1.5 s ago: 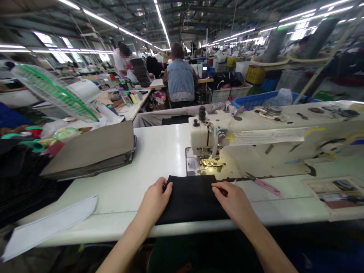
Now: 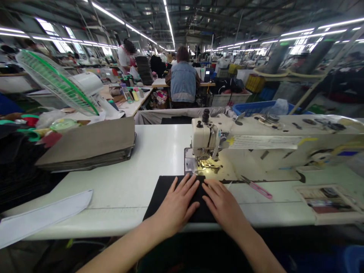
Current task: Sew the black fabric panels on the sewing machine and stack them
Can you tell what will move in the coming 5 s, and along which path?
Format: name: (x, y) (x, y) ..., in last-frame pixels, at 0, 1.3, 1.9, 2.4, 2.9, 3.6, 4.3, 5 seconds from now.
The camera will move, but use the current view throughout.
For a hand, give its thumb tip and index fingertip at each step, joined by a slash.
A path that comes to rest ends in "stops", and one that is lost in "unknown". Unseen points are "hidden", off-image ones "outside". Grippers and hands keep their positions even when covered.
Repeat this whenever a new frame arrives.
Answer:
black fabric panel: (177, 197) (174, 177) (175, 163) (173, 153) (173, 152) (173, 152) (167, 159) (184, 187)
left hand: (194, 201)/(197, 181) (192, 191)/(200, 178) (191, 187)/(200, 178) (191, 169)/(198, 163) (191, 169)/(198, 163) (191, 168)/(195, 159) (154, 150)/(149, 133) (175, 196)/(181, 175)
right hand: (206, 195)/(200, 185) (203, 187)/(199, 180) (203, 183)/(199, 178) (202, 177)/(200, 173) (204, 180)/(200, 173) (205, 185)/(201, 180) (211, 184)/(207, 184) (167, 198)/(171, 176)

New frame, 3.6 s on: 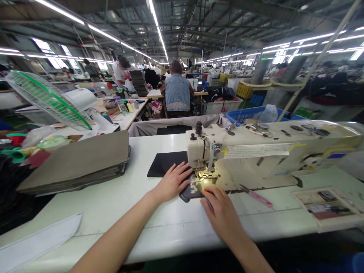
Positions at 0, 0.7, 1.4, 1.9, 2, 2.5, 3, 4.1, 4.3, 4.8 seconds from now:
black fabric panel: (169, 164) (164, 172) (182, 202) (175, 201) (175, 198) (175, 195) (174, 192) (171, 164) (170, 164) (169, 168)
left hand: (189, 180)/(193, 170) (150, 164)/(145, 147) (173, 213)/(179, 189) (194, 205)/(197, 185) (195, 203)/(197, 183) (194, 200)/(196, 180) (191, 214)/(202, 199) (188, 181)/(194, 173) (188, 181)/(194, 174) (186, 185)/(191, 177)
right hand: (204, 198)/(200, 193) (211, 197)/(207, 197) (165, 216)/(168, 190) (201, 202)/(197, 187) (201, 199)/(196, 185) (200, 195)/(195, 183) (204, 210)/(198, 197) (203, 195)/(199, 187) (204, 198)/(199, 188) (208, 200)/(204, 192)

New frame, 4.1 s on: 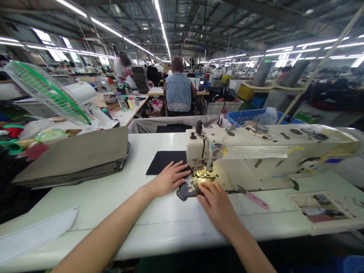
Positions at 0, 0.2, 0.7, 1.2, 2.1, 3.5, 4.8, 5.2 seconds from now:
black fabric panel: (169, 162) (168, 163) (167, 166) (165, 135) hidden hidden hidden hidden
black fabric panel with tan backing: (80, 154) (80, 154) (80, 154) (80, 154) (88, 143) (179, 206) stops
left hand: (185, 180)/(192, 173) (185, 180)/(192, 173) (183, 184)/(189, 176) (148, 167)/(152, 162) (83, 144)/(84, 147) (160, 196)/(157, 200) (158, 192)/(157, 197) (158, 193)/(158, 192)
right hand: (200, 195)/(196, 187) (201, 197)/(196, 188) (205, 200)/(201, 192) (204, 203)/(202, 193) (203, 204)/(202, 193) (204, 198)/(199, 196) stops

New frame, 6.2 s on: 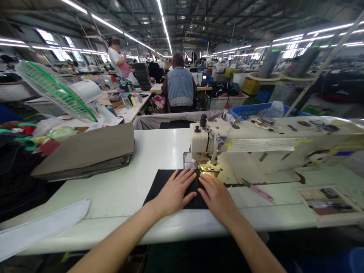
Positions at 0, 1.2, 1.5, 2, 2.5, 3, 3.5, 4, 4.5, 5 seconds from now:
black fabric panel with tan backing: (175, 189) (177, 182) (176, 168) (173, 157) (172, 157) (166, 163) (177, 183) (179, 186) (178, 184) (177, 182)
left hand: (197, 195)/(199, 176) (194, 212)/(205, 200) (192, 193)/(201, 183) (191, 175)/(198, 168) (191, 174)/(192, 161) (173, 168)/(180, 164) (170, 190)/(181, 182) (194, 194)/(200, 177) (194, 191)/(200, 175) (194, 213)/(204, 204)
right hand: (201, 189)/(197, 179) (208, 208)/(201, 197) (204, 189)/(198, 183) (203, 184)/(200, 178) (204, 191)/(201, 182) (208, 192)/(206, 184) (203, 190)/(200, 180) (202, 191)/(198, 182) (202, 188)/(198, 180) (209, 207)/(201, 198)

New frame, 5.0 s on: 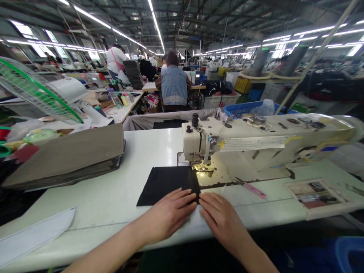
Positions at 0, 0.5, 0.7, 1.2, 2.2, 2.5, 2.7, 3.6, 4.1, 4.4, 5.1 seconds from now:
black fabric panel with tan backing: (169, 186) (168, 164) (166, 159) (166, 159) (143, 135) stops
black fabric panel with tan backing: (73, 152) (73, 152) (73, 152) (73, 152) (73, 152) (73, 152) (70, 154) (179, 205) (178, 194) (179, 199) (180, 199)
left hand: (188, 216)/(199, 205) (187, 188)/(194, 181) (186, 179)/(193, 174) (186, 177)/(192, 172) (123, 154)/(127, 155) (120, 156)/(119, 158) (115, 153)/(112, 155) (168, 266)/(172, 268) (163, 181)/(159, 190) (159, 192)/(157, 197) (160, 191)/(158, 195)
right hand: (203, 208)/(196, 200) (196, 182)/(193, 179) (195, 180)/(193, 176) (199, 187)/(195, 183) (198, 192)/(196, 185) (198, 192)/(196, 185) (198, 192)/(196, 185) (209, 234)/(192, 217) (199, 187)/(201, 172) (202, 191)/(198, 189) (201, 188)/(197, 187)

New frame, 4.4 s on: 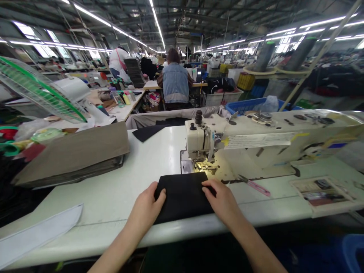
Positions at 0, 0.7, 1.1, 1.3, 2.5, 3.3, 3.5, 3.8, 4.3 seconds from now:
black fabric panel with tan backing: (183, 196) (183, 196) (184, 198) (184, 198) (173, 193) (171, 184) (171, 184) (172, 182) (169, 161)
left hand: (163, 189)/(161, 194) (163, 188)/(162, 193) (159, 187)/(157, 193) (159, 187)/(158, 193) (197, 196)/(199, 176) (194, 190)/(197, 171) (192, 193)/(199, 177) (192, 210)/(204, 197) (188, 179)/(196, 171)
right hand: (206, 188)/(202, 187) (205, 186)/(201, 185) (204, 186)/(202, 187) (204, 187)/(202, 187) (202, 188)/(195, 179) (200, 183)/(194, 174) (201, 189)/(195, 180) (205, 203)/(199, 193) (199, 179)/(195, 174)

